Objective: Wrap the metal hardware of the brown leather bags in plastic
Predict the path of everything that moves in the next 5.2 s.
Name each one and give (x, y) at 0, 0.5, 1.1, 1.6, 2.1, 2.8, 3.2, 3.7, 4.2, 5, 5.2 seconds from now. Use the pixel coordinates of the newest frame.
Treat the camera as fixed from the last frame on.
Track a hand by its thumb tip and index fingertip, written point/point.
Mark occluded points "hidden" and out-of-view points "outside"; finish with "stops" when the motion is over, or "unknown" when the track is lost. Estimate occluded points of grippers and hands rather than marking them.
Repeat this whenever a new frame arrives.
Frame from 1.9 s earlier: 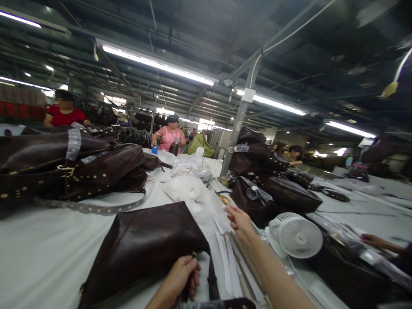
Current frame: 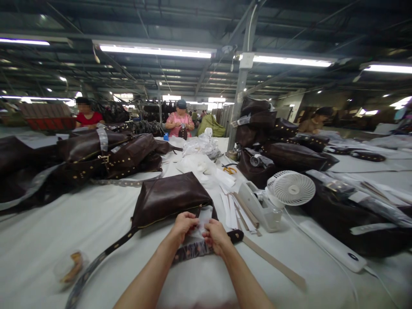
brown leather bag with studded strap: (171, 197) (172, 197) (173, 197) (172, 197) (172, 196) (178, 196) stops
small clear plastic sleeve: (203, 222) (200, 223) (200, 222) (201, 226) (189, 229) stops
left hand: (201, 220)/(195, 219) (199, 224)/(197, 224) (202, 212)/(201, 217) (203, 215)/(200, 219) (195, 220)/(188, 223) (195, 228)/(190, 230) (193, 229)/(188, 229) (193, 227)/(189, 230) (192, 228)/(188, 229) (195, 223)/(190, 229) (195, 225)/(189, 230)
right hand: (203, 228)/(203, 223) (197, 216)/(200, 219) (199, 218)/(200, 217) (206, 212)/(205, 217) (198, 206)/(199, 212) (199, 207)/(199, 209) (198, 211)/(198, 207) stops

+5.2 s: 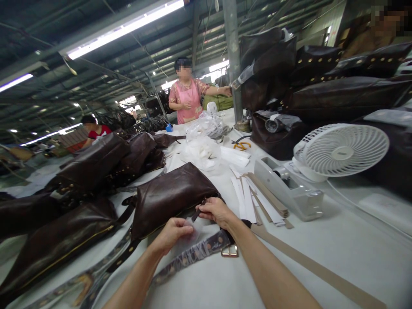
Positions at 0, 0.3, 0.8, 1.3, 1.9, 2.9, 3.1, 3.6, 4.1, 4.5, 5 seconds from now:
small clear plastic sleeve: (189, 233) (189, 232) (189, 232) (189, 230) (189, 229) (193, 222) (195, 224) (203, 217) (207, 217) (207, 216) (206, 221)
left hand: (195, 229)/(191, 234) (194, 231)/(188, 232) (194, 231)/(192, 235) (196, 229)/(193, 234) (196, 224)/(193, 229) (200, 213)/(198, 217) (203, 210)/(201, 214) (202, 203)/(203, 204) (206, 205)/(205, 204) (205, 201)/(204, 200) (207, 205)/(207, 203)
right hand: (198, 209)/(198, 203) (198, 208)/(198, 203) (198, 208)/(198, 203) (198, 209)/(198, 203) (197, 208)/(199, 202) (199, 209)/(200, 204) (203, 205)/(206, 202) (210, 199)/(205, 196) (210, 202)/(204, 199) (207, 199)/(209, 199) (206, 201)/(210, 197)

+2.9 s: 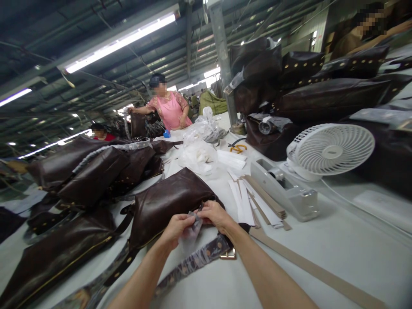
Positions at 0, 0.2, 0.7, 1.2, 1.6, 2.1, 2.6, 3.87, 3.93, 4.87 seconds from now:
brown leather bag with studded strap: (174, 202) (173, 202) (169, 204) (169, 205) (169, 206) (172, 206) (178, 210) (179, 208) (180, 209) (180, 197)
small clear plastic sleeve: (192, 229) (194, 231) (202, 223) (205, 223) (206, 222) (205, 227) (211, 256) (212, 257) (213, 257) hidden
left hand: (198, 219)/(197, 223) (201, 216)/(199, 220) (201, 209)/(202, 209) (205, 210)/(204, 209) (203, 207)/(203, 205) (206, 210)/(205, 208) (218, 245)/(216, 246) (220, 235)/(220, 240) (221, 235)/(220, 240) (233, 210)/(245, 210)
right hand: (197, 215)/(198, 210) (201, 211)/(204, 208) (208, 204)/(203, 201) (208, 207)/(202, 205) (205, 204)/(207, 204) (204, 206)/(208, 202) (216, 232)/(223, 227) (221, 229)/(218, 232) (221, 228)/(217, 231) unknown

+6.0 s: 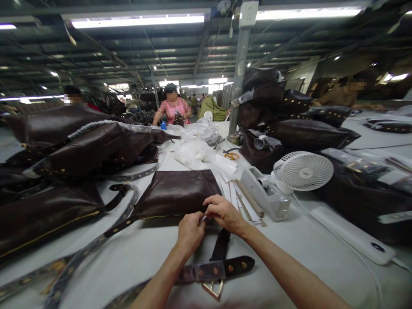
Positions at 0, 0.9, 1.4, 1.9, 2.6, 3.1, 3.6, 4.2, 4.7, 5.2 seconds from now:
small clear plastic sleeve: (203, 220) (206, 224) (206, 219) (199, 232) (206, 223) stops
piece of clear tape: hidden hidden hidden hidden hidden hidden hidden (279, 190) (239, 217) (207, 220)
right hand: (207, 213)/(206, 217) (211, 226)/(211, 231) (206, 220)/(207, 223) (205, 221)/(209, 227) (214, 215)/(214, 211) (252, 191)/(249, 189) (272, 183)/(276, 184) (277, 187)/(280, 190) (245, 215)/(250, 223) (211, 221)/(211, 224)

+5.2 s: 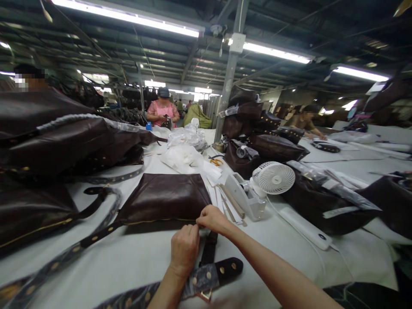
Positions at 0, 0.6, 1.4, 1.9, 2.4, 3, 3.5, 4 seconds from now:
small clear plastic sleeve: (196, 226) (196, 226) (195, 227) (191, 229) (191, 226) (194, 228) (192, 228) (185, 238)
left hand: (195, 229)/(197, 234) (195, 230)/(198, 233) (196, 223)/(198, 227) (195, 226)/(197, 223) (192, 227)/(192, 224) (193, 231)/(197, 227) (193, 227)/(189, 227) (182, 236)/(186, 235)
right hand: (200, 224)/(201, 227) (201, 227)/(199, 231) (200, 227)/(199, 225) (196, 228)/(200, 230) (198, 220)/(199, 225) (198, 214)/(198, 226) (193, 230)/(197, 231) (213, 254)/(210, 246)

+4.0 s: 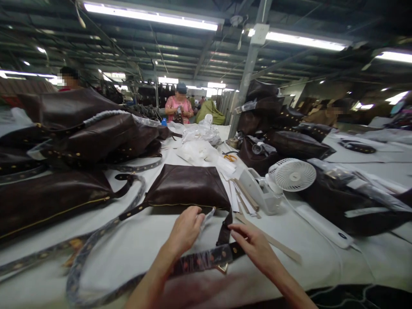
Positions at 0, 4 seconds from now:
left hand: (202, 217)/(205, 218) (220, 241)/(214, 246)
right hand: (230, 236)/(227, 230) (240, 272)/(234, 269)

